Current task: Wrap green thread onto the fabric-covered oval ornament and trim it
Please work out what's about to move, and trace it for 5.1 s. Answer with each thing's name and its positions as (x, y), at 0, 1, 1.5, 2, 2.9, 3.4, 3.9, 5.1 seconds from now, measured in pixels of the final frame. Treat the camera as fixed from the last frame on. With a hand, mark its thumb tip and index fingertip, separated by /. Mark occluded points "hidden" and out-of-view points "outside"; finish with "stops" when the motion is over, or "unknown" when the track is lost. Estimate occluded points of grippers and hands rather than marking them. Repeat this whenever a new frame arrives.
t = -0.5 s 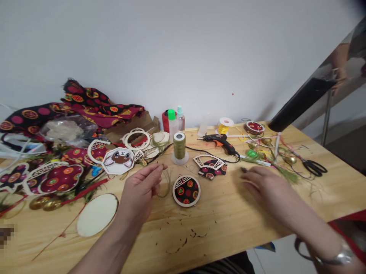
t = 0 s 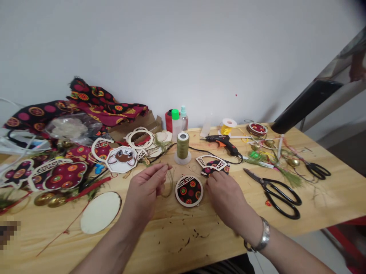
olive green cord loop: (168, 181) (164, 182) (163, 183) (160, 182) (170, 184) stops
thin green thread strand: hidden (182, 77) hidden hidden (176, 169) (180, 162) (176, 165) (175, 169)
left hand: (168, 167)/(170, 167) (163, 165)/(167, 166) (163, 164)/(166, 166) (155, 162)/(158, 163) (175, 169)/(177, 172) (171, 166)/(174, 169) (170, 166)/(172, 168) (176, 170)/(178, 171)
right hand: (212, 187)/(209, 190) outside unknown

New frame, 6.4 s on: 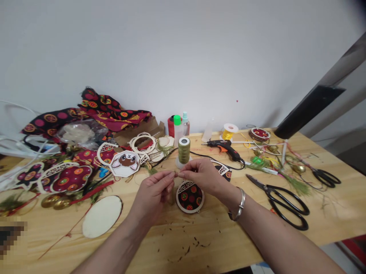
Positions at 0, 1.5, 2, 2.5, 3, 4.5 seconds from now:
olive green cord loop: (173, 188) (176, 188) (177, 186) (178, 185) (177, 186) (179, 178)
left hand: (176, 173)/(176, 176) (181, 177)/(181, 183) (177, 174)/(184, 175) (181, 175)/(184, 177) (181, 176)/(182, 179) (181, 179)/(185, 175)
right hand: (179, 174)/(180, 178) (181, 174)/(180, 178) (184, 169)/(182, 175) (183, 169)/(182, 175) (184, 165)/(182, 171) (180, 173)/(180, 176)

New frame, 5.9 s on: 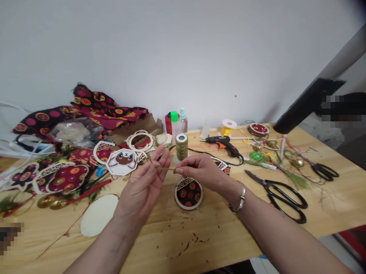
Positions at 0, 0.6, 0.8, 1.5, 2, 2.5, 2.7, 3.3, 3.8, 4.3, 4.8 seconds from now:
olive green cord loop: (169, 169) (167, 168) (168, 172) (173, 172) (176, 174) stops
left hand: (156, 162)/(160, 161) (140, 158)/(137, 160) (149, 160)/(148, 162) (173, 170)/(170, 177) (178, 173)/(180, 175) stops
right hand: (176, 171)/(178, 176) (181, 167)/(179, 170) (181, 166)/(179, 168) (180, 172)/(178, 176) (181, 171)/(179, 176) (182, 167)/(180, 171) (185, 160)/(183, 164) (179, 180)/(171, 167) (181, 171)/(181, 174) (182, 166)/(184, 172) (182, 167)/(185, 173)

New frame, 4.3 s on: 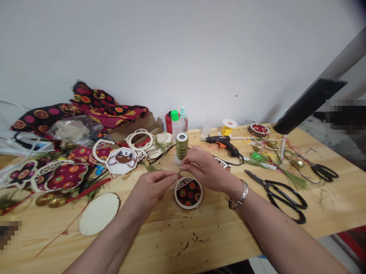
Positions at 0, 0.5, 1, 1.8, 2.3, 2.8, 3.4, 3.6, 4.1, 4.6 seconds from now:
large black scissors: (274, 191) (274, 191) (274, 191) (274, 191) (274, 191) (274, 191) (274, 191) (273, 194) (269, 204) (214, 214)
olive green cord loop: (179, 174) (178, 175) (173, 171) (176, 176) (176, 177) (168, 189) stops
left hand: (178, 175)/(178, 177) (178, 173)/(179, 174) (167, 164)/(173, 168) (178, 176)/(182, 177) (179, 176)/(182, 177) (176, 173)/(178, 175) (177, 173)/(178, 175) (177, 173)/(177, 175) (176, 173)/(177, 175) (172, 171)/(174, 174)
right hand: (182, 166)/(184, 171) (182, 166)/(185, 172) (182, 168)/(185, 175) (181, 170)/(184, 177) (181, 171)/(184, 178) (239, 170)/(240, 173) (277, 200)/(273, 190) unknown

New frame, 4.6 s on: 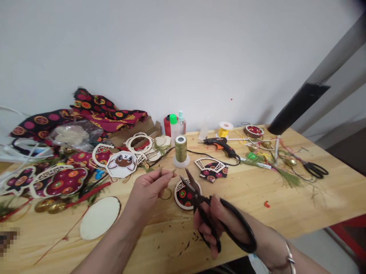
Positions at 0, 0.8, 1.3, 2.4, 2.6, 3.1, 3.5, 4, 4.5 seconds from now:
large black scissors: (213, 211) (205, 200) (205, 199) (248, 231) (277, 200) (275, 188) (272, 187) (267, 186) (267, 186)
left hand: (172, 173)/(174, 176) (177, 177)/(178, 180) (177, 177)/(179, 181) (168, 170)/(168, 171) (169, 170)/(168, 171) (169, 171)/(169, 172) (167, 169)/(166, 171) (168, 169)/(169, 172) (168, 169)/(170, 172)
right hand: (211, 194)/(198, 229) (196, 192)/(192, 212) (193, 194)/(194, 212) (251, 233)/(250, 223) (267, 201)/(275, 204) (271, 189)/(279, 197) unknown

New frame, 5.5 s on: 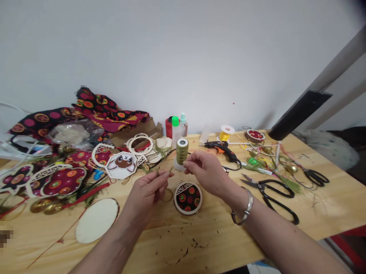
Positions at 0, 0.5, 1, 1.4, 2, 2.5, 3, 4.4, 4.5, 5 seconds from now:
olive green cord loop: (167, 191) (168, 188) (171, 191) (180, 183) (183, 185) (184, 186) (168, 188) (170, 194) stops
thin green thread strand: (180, 168) (177, 176) (182, 174) (182, 176) (187, 173) (188, 171) (176, 182) (177, 178) stops
left hand: (170, 173)/(171, 175) (168, 172)/(173, 172) (176, 181)/(180, 182) (182, 187)/(184, 194) (184, 188)/(185, 194) (185, 189)/(186, 196) (169, 172)/(173, 172) (178, 179)/(180, 185) stops
right hand: (186, 163)/(186, 169) (181, 179)/(181, 184) (186, 169)/(181, 175) (181, 173)/(184, 177) (189, 162)/(189, 166) (192, 158)/(193, 162) (177, 188)/(179, 186) (178, 176)/(180, 177) (177, 177)/(180, 177) (176, 179)/(174, 171)

